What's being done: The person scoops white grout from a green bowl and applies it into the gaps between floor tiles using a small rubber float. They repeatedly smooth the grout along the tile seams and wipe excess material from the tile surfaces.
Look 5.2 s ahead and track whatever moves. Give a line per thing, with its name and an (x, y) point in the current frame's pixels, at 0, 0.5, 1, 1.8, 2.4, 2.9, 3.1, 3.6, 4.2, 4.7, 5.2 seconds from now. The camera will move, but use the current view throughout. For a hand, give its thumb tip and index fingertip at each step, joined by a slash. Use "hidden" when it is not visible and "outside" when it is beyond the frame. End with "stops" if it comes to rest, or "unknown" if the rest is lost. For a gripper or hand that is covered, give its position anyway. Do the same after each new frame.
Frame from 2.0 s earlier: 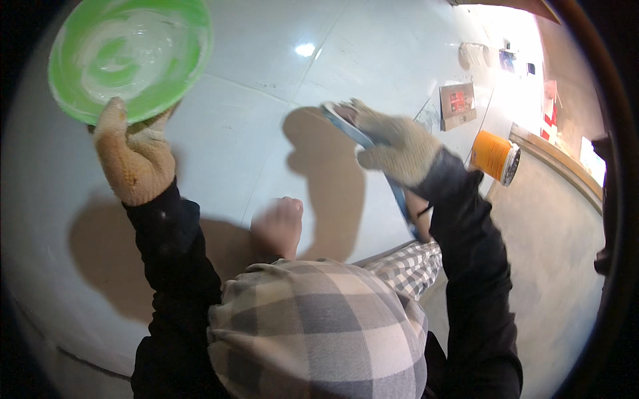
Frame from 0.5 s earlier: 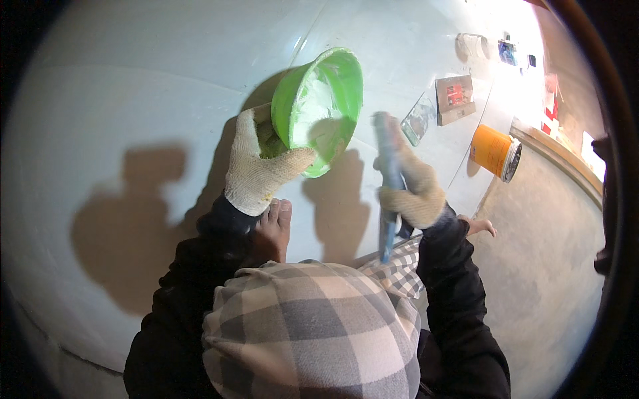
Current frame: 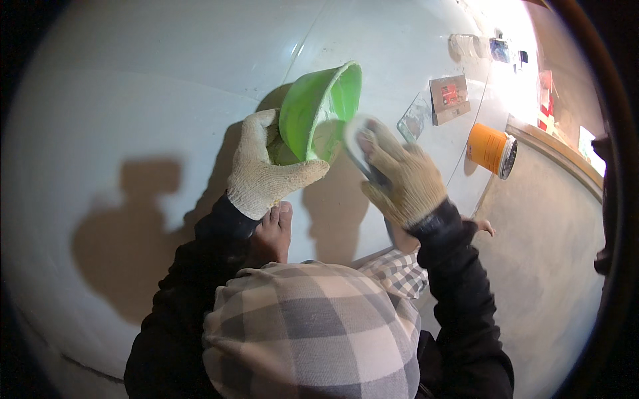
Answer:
green plastic bowl: (319, 112) (309, 103) (277, 63) (288, 60) (288, 60) (256, 52) (235, 47) (134, 72) hidden (433, 93) (447, 114)
flip-flop with blue straps: (371, 165) (417, 214) (430, 218) (422, 160) (418, 203) (422, 170) (498, 232) (492, 198) (453, 166) (460, 223) (432, 176)
left hand: (321, 164)/(282, 115) (307, 150)/(273, 101) (265, 103)/(245, 69) (278, 102)/(252, 57) (277, 103)/(245, 65) (244, 100)/(222, 75) (219, 95)/(193, 71) (96, 182)/(99, 122) unknown
right hand: (370, 186)/(366, 138) (407, 195)/(386, 187) (435, 189)/(415, 187) (424, 175)/(407, 153) (417, 197)/(425, 169) (434, 191)/(423, 162) (497, 237)/(504, 193) (495, 209)/(475, 181) (421, 171)/(417, 162) (465, 205)/(451, 193) (429, 179)/(439, 154)

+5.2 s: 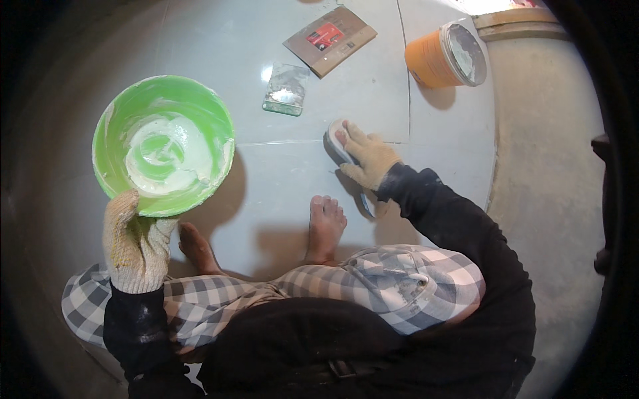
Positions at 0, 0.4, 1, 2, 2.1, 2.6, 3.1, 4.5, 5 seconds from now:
green plastic bowl: (164, 146) (167, 141) (154, 137) (117, 123) (141, 135) (197, 168) (247, 151) (228, 147) (221, 148)
flip-flop with blue straps: (351, 165) (358, 142) (402, 151) (295, 123) (359, 133) (441, 178) (278, 163) (409, 155) (444, 170)
left hand: (171, 216)/(143, 192) (172, 213)/(143, 187) (132, 199)/(122, 176) (95, 198)/(102, 158) (106, 195)/(118, 166) (184, 205)/(184, 187) (256, 199)/(223, 156) (208, 197)/(216, 184) (204, 201)/(207, 189)
right hand: (350, 169)/(345, 135) (371, 161)/(359, 141) (405, 164)/(395, 140) (286, 166)/(273, 161) (327, 167)/(314, 161) (421, 167)/(408, 149) (318, 183)/(282, 159) (414, 170)/(402, 155) (433, 166)/(427, 146)

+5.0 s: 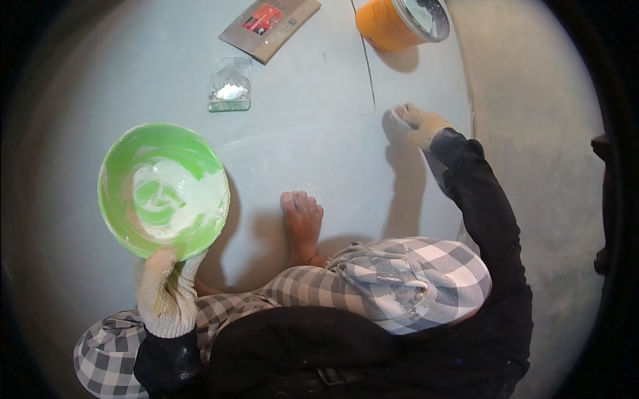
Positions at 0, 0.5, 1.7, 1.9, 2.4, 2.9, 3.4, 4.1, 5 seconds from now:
green plastic bowl: (164, 191) (144, 186) (222, 167) (182, 162) (103, 160) hidden hidden hidden hidden
flip-flop with blue straps: (417, 140) (385, 130) (277, 166) (383, 151) (417, 109) (396, 105) (353, 117) (329, 122) (329, 122)
left hand: (165, 255)/(165, 238) (142, 256)/(142, 235) (217, 217)/(224, 193) (201, 236)/(190, 212) (109, 230)/(103, 202) unknown
right hand: (405, 137)/(396, 115) (392, 147)/(374, 127) (325, 170)/(278, 146) (369, 180)/(336, 177) (377, 129)/(364, 126) (414, 120)/(390, 103) (317, 165)/(287, 162) (373, 30)/(368, 9) (365, 100)/(360, 84)

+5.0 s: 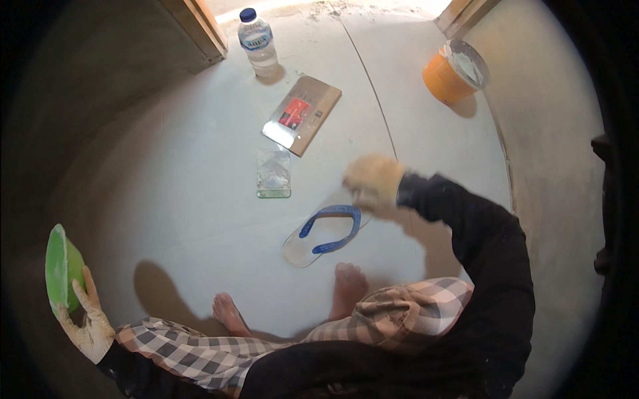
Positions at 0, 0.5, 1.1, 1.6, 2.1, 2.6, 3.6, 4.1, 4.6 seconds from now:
green plastic bowl: (64, 271) (54, 260) (24, 257) (19, 288) outside outside hidden hidden hidden
flip-flop with blue straps: (326, 229) (303, 245) (219, 273) (238, 300) (199, 355) (175, 389) outside stops
wide metal scraper with red label: (302, 115) (302, 115) (302, 115) (302, 115) (302, 115) (302, 115) (302, 115) outside outside
left hand: (64, 303)/(71, 278) (51, 302)/(61, 267) (21, 291)/(28, 248) unknown
right hand: (360, 197)/(354, 184) (306, 254)/(288, 238) (234, 287)/(232, 274) (262, 316)/(262, 304) (278, 397)/(285, 387) (205, 386)/(194, 381) outside outside outside

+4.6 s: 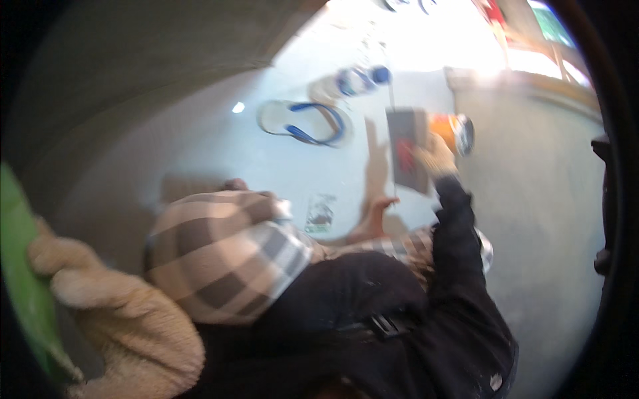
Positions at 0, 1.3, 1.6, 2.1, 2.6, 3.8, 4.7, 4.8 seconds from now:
green plastic bowl: (25, 274) (65, 294) (63, 306) (60, 281) (54, 289) (356, 126) (354, 136) (354, 135)
wide metal scraper with red label: (408, 150) (254, 54) (244, 60) (280, 81) (273, 84) (366, 160) (355, 150) (373, 143)
left hand: (64, 372)/(22, 249) (103, 378)/(54, 316) (102, 387)/(52, 332) (102, 386)/(48, 333) (105, 394)/(47, 346) (341, 158)/(327, 135) (351, 154)/(331, 140) (352, 153)/(332, 139)
right hand: (414, 149)/(419, 139) (253, 64)/(245, 48) (242, 69)/(233, 54) (289, 90)/(277, 76) (284, 97)/(267, 81) (403, 160)/(393, 143) (401, 156)/(399, 138) (417, 152)/(420, 133)

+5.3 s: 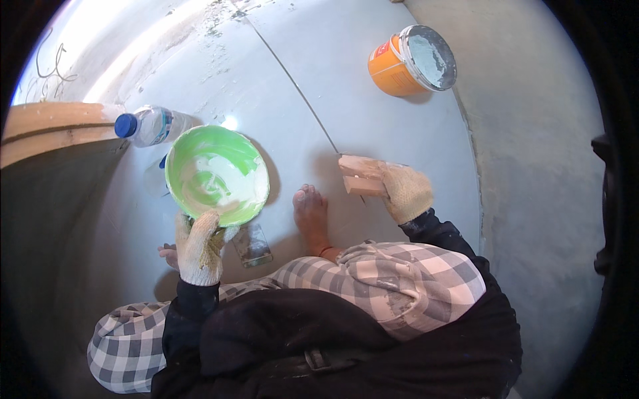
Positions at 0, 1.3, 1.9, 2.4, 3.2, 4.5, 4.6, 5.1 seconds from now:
green plastic bowl: (217, 176) (236, 163) (239, 156) (274, 160) (274, 237) (252, 213) (235, 170) (227, 103)
orange bucket: (411, 62) (411, 62) (411, 62) (411, 62) (411, 62) (411, 62) (411, 62) (371, 39)
wide metal scraper with red label: (365, 176) (375, 153) (372, 155) (343, 123) outside (316, 94) (302, 74) (302, 74)
left hand: (209, 214)/(202, 193) (220, 202)/(218, 179) (225, 193)/(223, 172) (262, 195)/(253, 174) (279, 280)/(250, 260) (247, 264)/(236, 236) (224, 219)/(225, 191) (221, 144)/(224, 124)
right hand: (385, 186)/(380, 165) (386, 149)/(393, 138) (390, 148)/(398, 141) (368, 112)/(368, 109) outside (332, 105)/(331, 79) (342, 131)/(346, 119) (363, 71)/(366, 60)

